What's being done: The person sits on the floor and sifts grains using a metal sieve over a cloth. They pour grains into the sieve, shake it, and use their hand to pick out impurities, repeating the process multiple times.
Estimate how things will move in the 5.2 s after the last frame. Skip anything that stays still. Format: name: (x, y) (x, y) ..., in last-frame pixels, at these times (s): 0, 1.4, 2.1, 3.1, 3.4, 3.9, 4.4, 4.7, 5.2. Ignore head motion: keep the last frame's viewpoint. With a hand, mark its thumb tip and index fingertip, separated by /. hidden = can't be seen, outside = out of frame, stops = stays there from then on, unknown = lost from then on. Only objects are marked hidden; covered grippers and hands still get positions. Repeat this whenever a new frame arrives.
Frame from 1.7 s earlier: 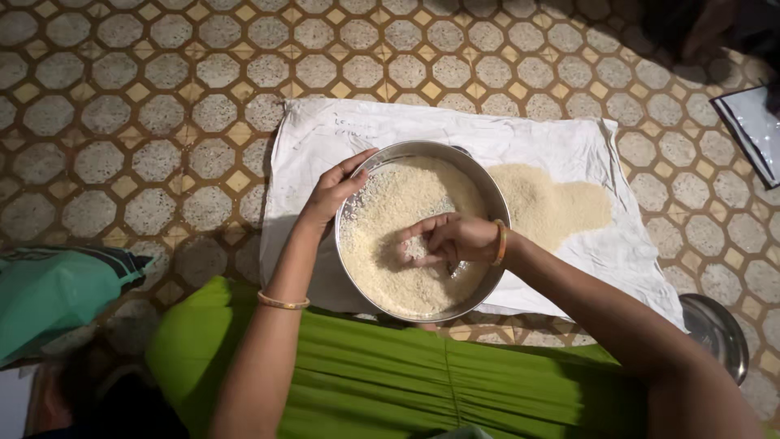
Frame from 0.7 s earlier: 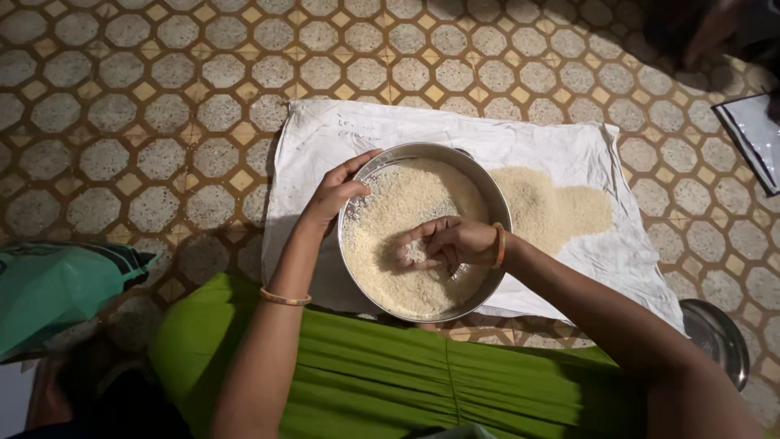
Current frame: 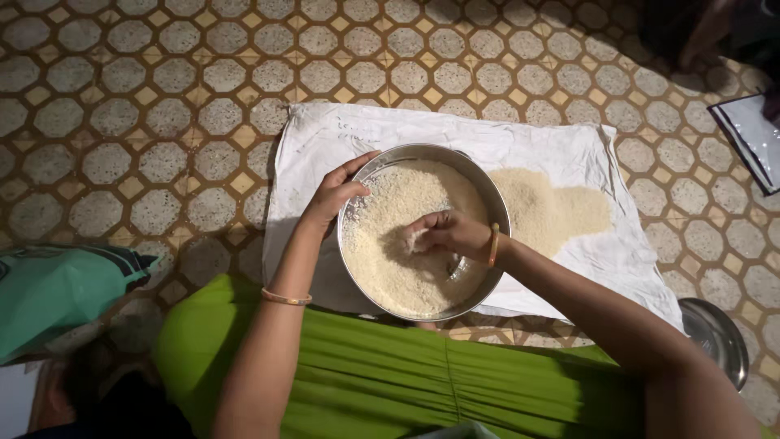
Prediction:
round metal sieve: (423, 233) (426, 213) (434, 194) (606, 187) (593, 169) (609, 152) (494, 96) (387, 118) (354, 105)
small steel bowl: hidden hidden hidden (462, 179) (462, 179) (462, 179) (462, 179) (462, 179) (451, 166)
left hand: (367, 191)/(377, 156) (361, 166)/(368, 148) (364, 172)/(359, 153) (413, 145)/(418, 159) (428, 162)/(423, 172) (426, 167)/(430, 170) (395, 167)/(379, 150) (342, 175)/(326, 160) (325, 168)/(313, 162)
right hand: (420, 241)/(405, 236) (485, 200)/(507, 164) (517, 186)/(498, 191) (618, 185)/(664, 181) (583, 182)/(621, 168) (608, 167)/(649, 151) (594, 114)/(566, 117) (508, 111)/(468, 114) (465, 169)/(474, 171)

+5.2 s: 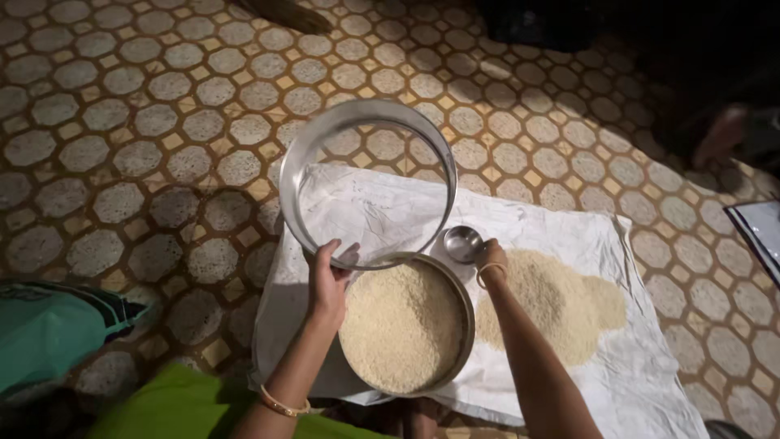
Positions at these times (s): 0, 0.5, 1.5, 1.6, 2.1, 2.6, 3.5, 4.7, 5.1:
round metal sieve: (368, 185) (349, 169) (346, 193) (342, 192) (352, 202) (400, 232) (340, 191) (416, 242) (425, 247)
small steel bowl: (462, 244) (495, 232) (410, 308) (413, 307) (447, 288) (418, 238) (401, 302) (455, 255) (572, 198)
left hand: (332, 247)/(321, 236) (329, 245)/(332, 236) (330, 252)/(322, 254) (328, 250)/(324, 257) (336, 257)/(304, 245) (360, 273)/(350, 263) (322, 256)/(299, 243) (370, 282)/(358, 269) (376, 290)/(362, 275)
right hand: (476, 246)/(486, 247) (505, 232)/(508, 215) (429, 304)/(424, 303) (432, 302)/(427, 303) (475, 295)/(464, 286) (453, 223)/(425, 181) (433, 304)/(425, 271) (483, 250)/(461, 219) (568, 215)/(584, 191)

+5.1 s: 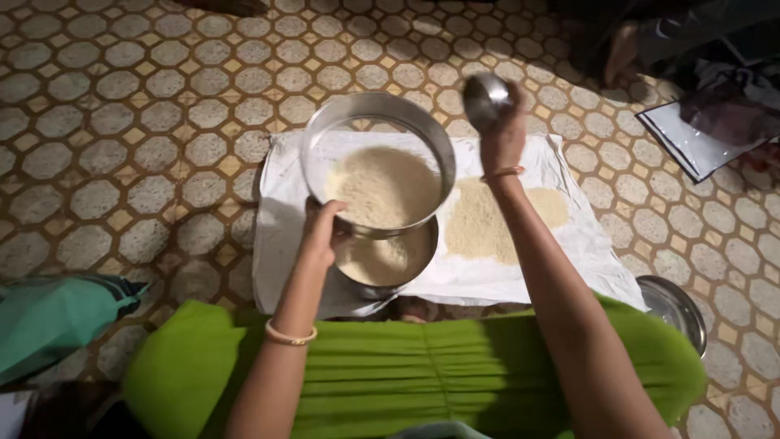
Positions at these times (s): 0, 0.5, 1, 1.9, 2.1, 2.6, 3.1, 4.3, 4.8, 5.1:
round metal sieve: (378, 163) (360, 157) (398, 155) (387, 167) (386, 175) (400, 179) (399, 178) (387, 214) (384, 222) (386, 228)
small steel bowl: (486, 101) (431, 211) hidden hidden hidden hidden hidden hidden hidden hidden
left hand: (342, 204)/(330, 198) (334, 201)/(318, 198) (357, 196)/(343, 175) outside outside outside/(478, 373) (289, 148)/(288, 162) (305, 161)/(310, 174) (320, 165)/(318, 170) (326, 166)/(327, 177)
right hand: (489, 120)/(495, 94) (449, 185)/(452, 192) (469, 141)/(455, 148) (454, 165)/(449, 170) (452, 167)/(448, 173) (477, 164)/(469, 163) (468, 173)/(456, 183) (456, 193)/(444, 197) (444, 201)/(443, 200) (443, 205)/(449, 211)

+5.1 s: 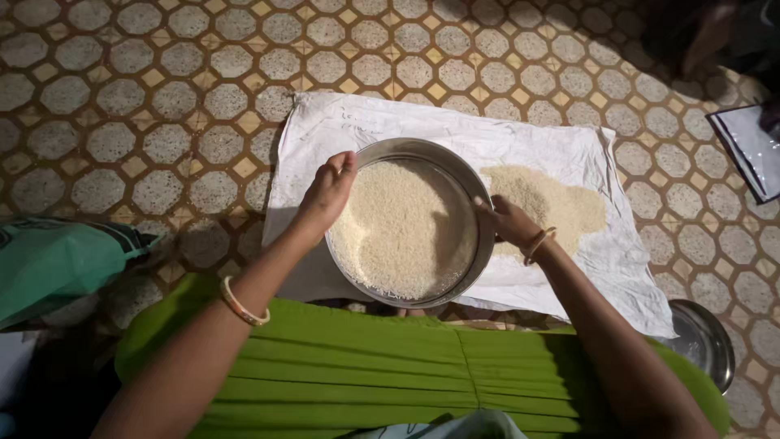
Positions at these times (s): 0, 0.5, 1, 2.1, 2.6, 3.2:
left hand: (352, 152)/(352, 158) (397, 241)/(397, 241) (398, 249)/(397, 245) (402, 219)/(400, 228) (394, 224)/(389, 225) (421, 243)/(415, 250)
right hand: (476, 202)/(481, 206) (485, 184)/(475, 175) (481, 183)/(473, 179) (481, 184)/(474, 178) (480, 183)/(474, 178) (477, 184)/(468, 179)

